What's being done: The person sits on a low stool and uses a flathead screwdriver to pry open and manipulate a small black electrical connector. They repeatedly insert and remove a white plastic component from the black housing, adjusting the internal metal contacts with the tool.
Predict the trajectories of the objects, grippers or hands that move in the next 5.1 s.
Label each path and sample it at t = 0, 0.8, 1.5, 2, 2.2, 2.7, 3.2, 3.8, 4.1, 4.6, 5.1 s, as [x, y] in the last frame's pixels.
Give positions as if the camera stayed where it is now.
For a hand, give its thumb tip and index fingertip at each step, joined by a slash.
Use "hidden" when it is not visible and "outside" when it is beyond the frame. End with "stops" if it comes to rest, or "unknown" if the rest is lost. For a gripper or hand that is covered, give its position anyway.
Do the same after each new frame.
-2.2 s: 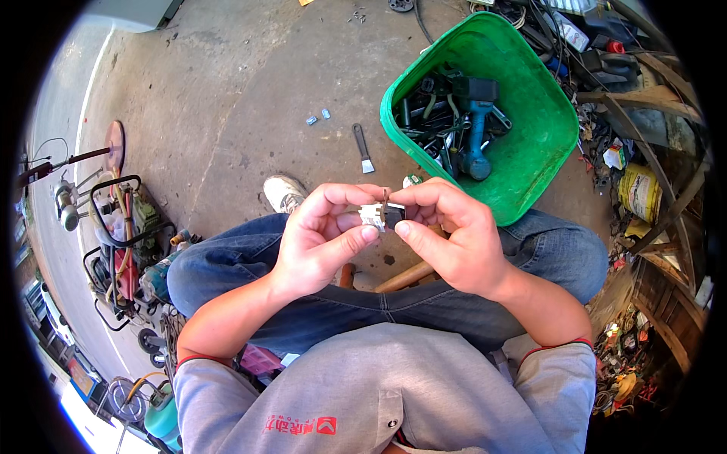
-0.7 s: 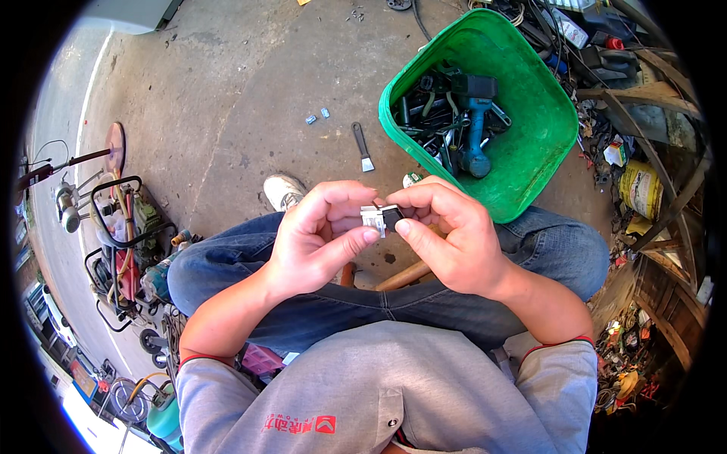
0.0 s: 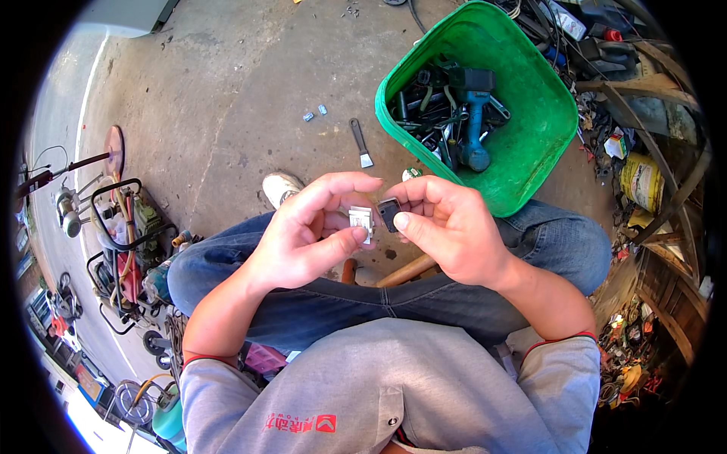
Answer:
small black micro switch with metal lever: [390, 213] [386, 211] [371, 210] [381, 240] [382, 241] [376, 230] [375, 231] [368, 218] [380, 226] [397, 183] [369, 208]
white plastic connector: [360, 222] [361, 223] [352, 224] [360, 225] [359, 224] [355, 215] [355, 217] [347, 209] [357, 217] [323, 159] [308, 173]
left hand: [361, 234]/[373, 175] [363, 236]/[366, 170] [354, 202]/[363, 192] [372, 239]/[379, 222] [371, 241]/[380, 222] [365, 224]/[371, 214] [366, 227]/[371, 216] [361, 214]/[364, 206] [374, 223]/[373, 218] [330, 164]/[320, 152] [358, 222]/[364, 182]
right hand: [401, 219]/[389, 200] [400, 213]/[391, 192] [392, 244]/[379, 185] [388, 265]/[363, 188] [387, 267]/[365, 197] [388, 259]/[375, 199] [384, 266]/[375, 179] [386, 264]/[376, 195] [379, 253]/[375, 206] [396, 199]/[393, 166] [372, 223]/[368, 187]

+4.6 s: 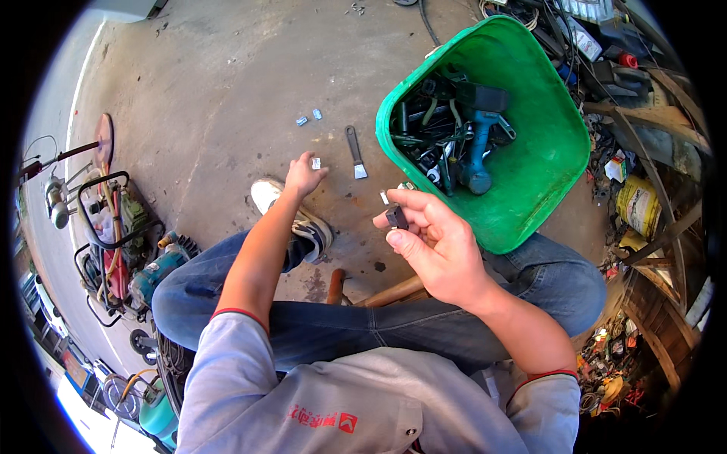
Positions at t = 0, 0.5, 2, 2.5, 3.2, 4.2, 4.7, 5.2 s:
small black micro switch with metal lever: [396, 217] [366, 247] [313, 224] [365, 247] [378, 242] [373, 262] stops
white plastic connector: [316, 163] [302, 187] stops
scraper with dark handle and flat metal blade: [354, 151] [354, 151] [405, 156] [502, 240] [501, 280] [493, 306] stops
left hand: [323, 170]/[313, 155] [354, 263]/[362, 219] [310, 244]/[291, 232] [356, 258]/[364, 216] [355, 250]/[364, 224] [362, 275]/[378, 247] [367, 275]/[379, 248] [368, 278]/[380, 252]
right hand: [394, 235]/[394, 197] [369, 264]/[367, 225] [384, 193]/[391, 178] [432, 268]/[448, 256] [429, 279]/[445, 273] [421, 287]/[432, 287] stops

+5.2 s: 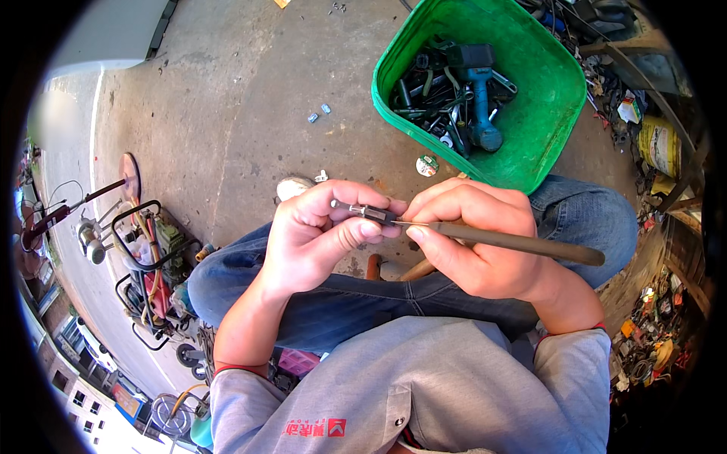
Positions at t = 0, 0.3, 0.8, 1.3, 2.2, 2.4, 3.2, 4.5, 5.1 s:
small black micro switch with metal lever: [378, 215] [381, 218] [378, 222] [374, 214] [369, 200] [375, 207] [379, 196] stops
scraper with dark handle and flat metal blade: [505, 241] [506, 244] [500, 262] [496, 235] [509, 187] [509, 215] [472, 266] [450, 280] [470, 279]
left hand: [373, 228]/[381, 201] [372, 229]/[383, 204] [375, 232]/[382, 209] [375, 225]/[385, 209] [346, 197]/[370, 168] [353, 211]/[380, 176] [360, 198]/[370, 163] [370, 204]/[371, 170] [374, 214]/[366, 170]
right hand: [422, 229]/[429, 224] [422, 232]/[429, 226] [420, 240]/[426, 230] [413, 233]/[418, 228] [434, 202]/[439, 203] [424, 218]/[427, 207] [418, 225]/[416, 211] [411, 227]/[416, 204] [412, 227]/[418, 207]

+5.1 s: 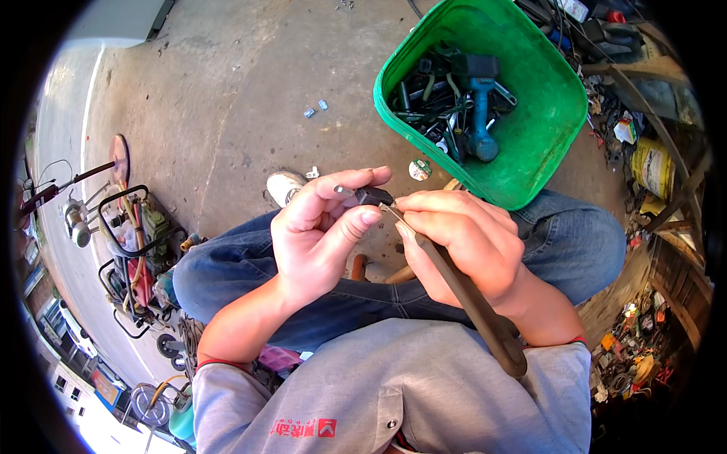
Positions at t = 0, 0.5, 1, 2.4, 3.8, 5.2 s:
scraper with dark handle and flat metal blade: [465, 289] [452, 290] [452, 287] [426, 288] [466, 267] [435, 285]
left hand: [372, 218]/[367, 174] [375, 219]/[378, 182] [376, 218]/[378, 181] [380, 212]/[378, 187] [374, 211]/[371, 174] [371, 216]/[373, 176]
right hand: [409, 234]/[418, 215] [412, 237]/[417, 212] [416, 236]/[417, 212] [405, 232]/[407, 212] [397, 217]/[407, 209] [393, 235]/[402, 213]

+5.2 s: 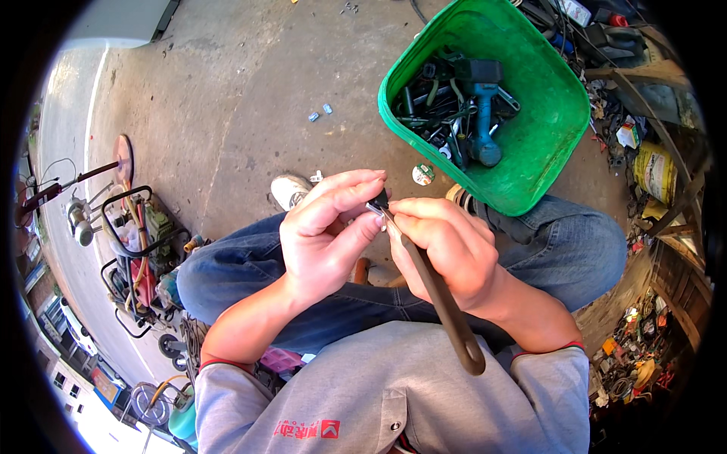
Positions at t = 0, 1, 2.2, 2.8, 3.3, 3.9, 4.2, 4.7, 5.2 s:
small black micro switch with metal lever: [378, 202] [386, 190] [370, 208] [377, 219] [372, 219] [373, 235] [374, 249] [374, 261] [375, 263]
scraper with dark handle and flat metal blade: [437, 289] [485, 216] [505, 218] [496, 235] [487, 214] [500, 266] [500, 271] [492, 307] [502, 292]
left hand: [376, 221]/[378, 182] [366, 192]/[380, 177] [369, 221]/[367, 191] [381, 240]/[378, 201] [376, 235]/[381, 199] [363, 246]/[387, 221] [364, 260]/[388, 234] [360, 271]/[389, 247] [358, 275]/[387, 246]
right hand: [397, 240]/[406, 219] [421, 207]/[431, 200] [434, 224]/[442, 211] [423, 230]/[432, 221] [417, 226]/[418, 204] [430, 262]/[440, 238] [427, 265]/[435, 252] [422, 273]/[429, 266] [418, 279]/[429, 266]

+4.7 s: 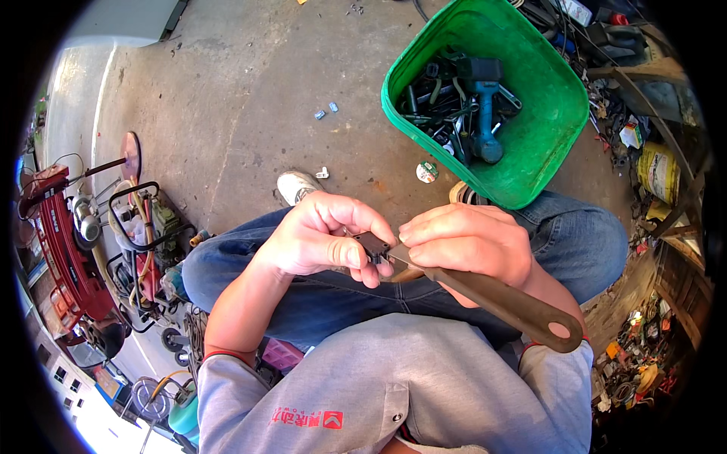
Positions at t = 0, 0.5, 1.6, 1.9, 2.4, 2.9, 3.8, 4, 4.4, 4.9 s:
small black micro switch with metal lever: [373, 246] [373, 247] [375, 246] [375, 247] [377, 239] [378, 228] [391, 208] [393, 201] stops
scraper with dark handle and flat metal blade: [488, 293] [497, 276] [488, 290] [491, 287] [478, 301] [506, 279] [438, 196] [439, 192] [436, 179] [445, 176]
left hand: [358, 254]/[387, 234] [356, 257]/[386, 231] [358, 254]/[384, 232] [358, 256]/[384, 234] [360, 250]/[383, 225] [370, 246]/[385, 213] [386, 230]/[388, 188] [379, 218]/[388, 180] [375, 213]/[389, 179] [380, 212]/[394, 180]
right hand: [419, 258]/[424, 249] [414, 263]/[424, 248] [424, 263]/[426, 249] [424, 267]/[423, 250] [419, 268]/[422, 247] [432, 239]/[447, 234] [411, 222]/[410, 208] [409, 218]/[410, 204] [403, 219]/[410, 200] [411, 219]/[416, 197]

